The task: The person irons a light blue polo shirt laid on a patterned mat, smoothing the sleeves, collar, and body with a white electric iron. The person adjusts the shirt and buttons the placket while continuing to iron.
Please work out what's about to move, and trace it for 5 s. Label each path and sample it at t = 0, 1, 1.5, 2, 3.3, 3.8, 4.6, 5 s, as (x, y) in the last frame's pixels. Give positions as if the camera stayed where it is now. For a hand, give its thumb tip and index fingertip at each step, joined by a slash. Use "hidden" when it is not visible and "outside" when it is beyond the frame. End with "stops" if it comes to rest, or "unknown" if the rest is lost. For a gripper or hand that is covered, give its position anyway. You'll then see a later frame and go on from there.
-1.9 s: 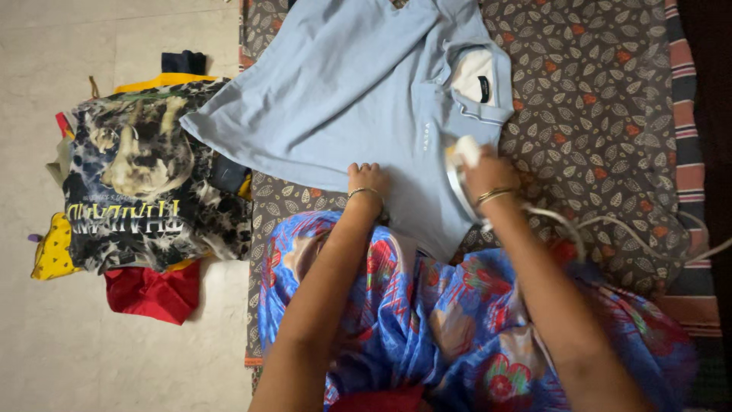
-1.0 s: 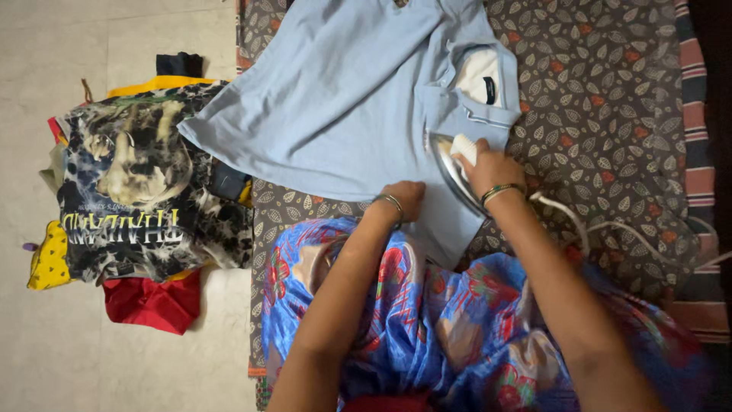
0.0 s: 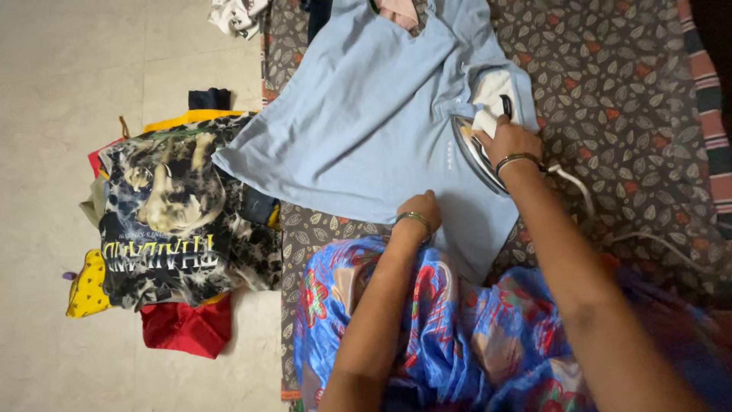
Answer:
white electric iron: (484, 147) (498, 173) (506, 197) (515, 175) (514, 173) (482, 160) (468, 173) (454, 187)
left hand: (431, 208)/(427, 200) (439, 217)/(433, 193) (451, 232)/(419, 182) (453, 248)/(430, 186) (442, 232)/(430, 181) (435, 218)/(430, 178) (404, 224)/(378, 207) (407, 218)/(380, 206)
right hand: (473, 134)/(499, 130) (484, 165)/(510, 157) (495, 195)/(523, 186) (504, 167)/(527, 164) (499, 164)/(527, 163) (466, 150)/(493, 147) (453, 164)/(479, 158) (442, 181)/(466, 171)

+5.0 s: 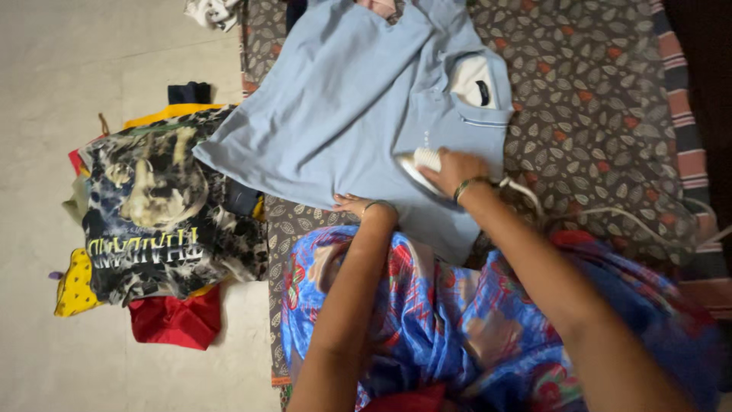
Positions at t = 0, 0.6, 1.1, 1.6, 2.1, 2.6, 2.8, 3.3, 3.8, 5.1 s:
light blue polo shirt: (366, 112) (371, 120) (378, 117) (382, 117) (378, 115) (372, 115) (367, 117) (371, 151) (441, 186) outside
white electric iron: (432, 174) (555, 192) (634, 163) (635, 133) (627, 144) stops
left hand: (389, 208)/(363, 197) (404, 199)/(404, 179) (484, 247)/(484, 227) (472, 227)/(478, 206) (440, 187)/(443, 178) (438, 172)/(434, 171) (451, 153)/(444, 151) (467, 282)/(452, 277) (272, 299)/(284, 274) outside
right hand: (421, 168)/(444, 159) (544, 173)/(570, 183) (642, 146)/(660, 145) (623, 151)/(648, 142) (592, 171)/(592, 171) (529, 186)/(534, 184) (521, 188)/(526, 187) (471, 179)/(482, 163) (685, 148)/(695, 131) outside

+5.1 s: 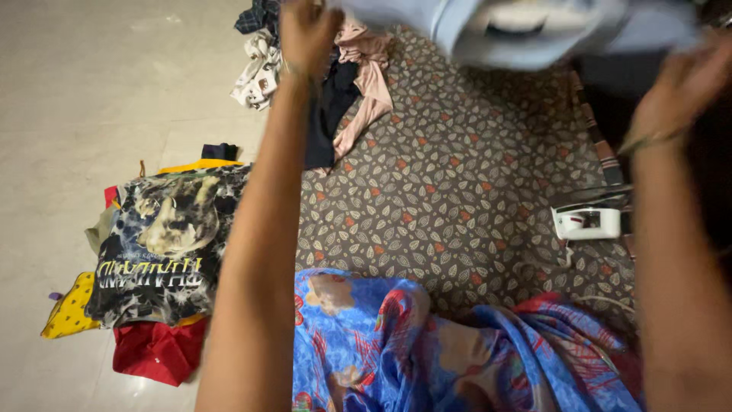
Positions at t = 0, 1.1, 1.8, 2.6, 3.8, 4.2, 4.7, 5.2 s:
light blue polo shirt: (503, 25) (442, 179) (436, 177) (434, 176) (439, 176) (439, 178) (438, 175) (434, 170)
white electric iron: (589, 216) (589, 216) (589, 216) (589, 216) (589, 216) (589, 229) (510, 197) (466, 209)
left hand: (344, 38)/(335, 11) (418, 272)/(416, 266) (411, 245)/(417, 228) (422, 230)/(428, 217) (424, 206)/(427, 204) (418, 203)/(421, 200) (416, 203)/(418, 196) (415, 202)/(416, 192)
right hand: (658, 71)/(694, 49) (459, 281)/(455, 273) (463, 258)/(462, 236) (445, 243)/(450, 237) (502, 219)/(512, 219) (593, 237)/(602, 240) (498, 209)/(513, 202) (450, 210)/(473, 205)

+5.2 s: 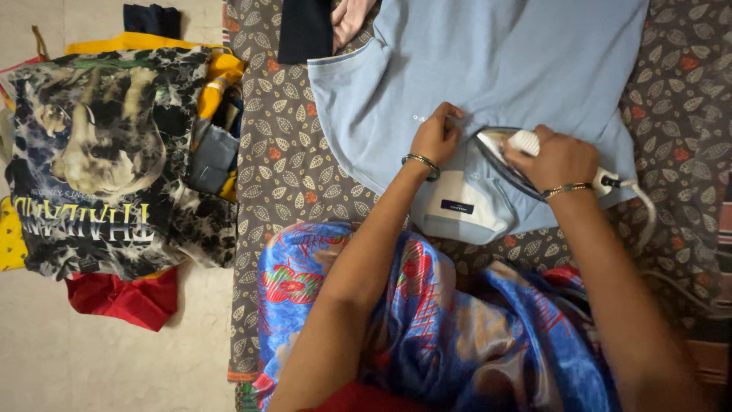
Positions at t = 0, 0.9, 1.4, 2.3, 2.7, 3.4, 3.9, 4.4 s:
white electric iron: (532, 162) (541, 188) (532, 176) (548, 166) (517, 147) (496, 151) (578, 148) outside
left hand: (453, 131)/(456, 117) (453, 132)/(455, 120) (456, 134)/(457, 123) (447, 193)/(454, 185) (450, 200)/(455, 193) (464, 213)/(460, 206) (467, 207)/(461, 198) (467, 189)/(461, 166)
right hand: (503, 152)/(539, 145) (512, 183)/(544, 168) (503, 175)/(532, 158) (529, 153)/(566, 154) (489, 128)/(525, 122) (471, 159)/(487, 139) (553, 142)/(592, 135) outside

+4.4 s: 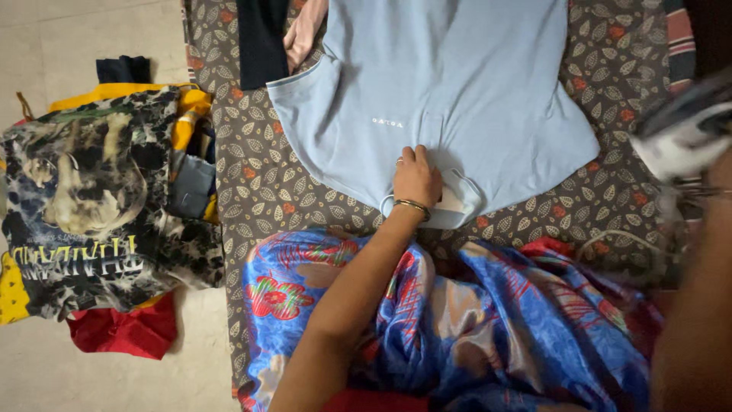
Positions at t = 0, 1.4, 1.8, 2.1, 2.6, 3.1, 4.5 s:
white electric iron: (686, 132) (627, 116) stops
left hand: (433, 174)/(424, 153) (423, 176)/(420, 163) (426, 165)/(425, 160) (429, 161)/(426, 163) (429, 169)/(430, 166) (429, 177)/(432, 161) (430, 171)/(437, 165)
right hand: (720, 124)/outside (439, 170)/(440, 166) (435, 170)/(439, 169) (439, 170)/(441, 167) (447, 169)/(446, 169) stops

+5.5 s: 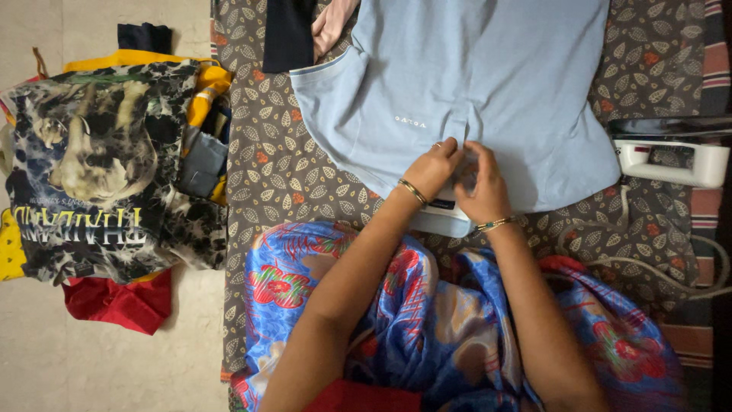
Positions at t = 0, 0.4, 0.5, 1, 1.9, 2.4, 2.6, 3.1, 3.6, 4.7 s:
left hand: (451, 167)/(459, 155) (445, 162)/(450, 151) (448, 161)/(454, 151) (445, 162)/(449, 143) (450, 190)/(458, 139) (438, 170)/(456, 157) (432, 200)/(443, 195) (448, 155)/(451, 150) (455, 157)/(443, 144) (439, 148)/(442, 146)
right hand: (461, 179)/(470, 143) (453, 177)/(464, 146) (454, 176)/(465, 148) (457, 169)/(460, 158) (470, 162)/(472, 148) (463, 178)/(467, 164) (470, 193)/(470, 186) (459, 173)/(457, 168) (471, 165)/(468, 160) (456, 154)/(456, 152)

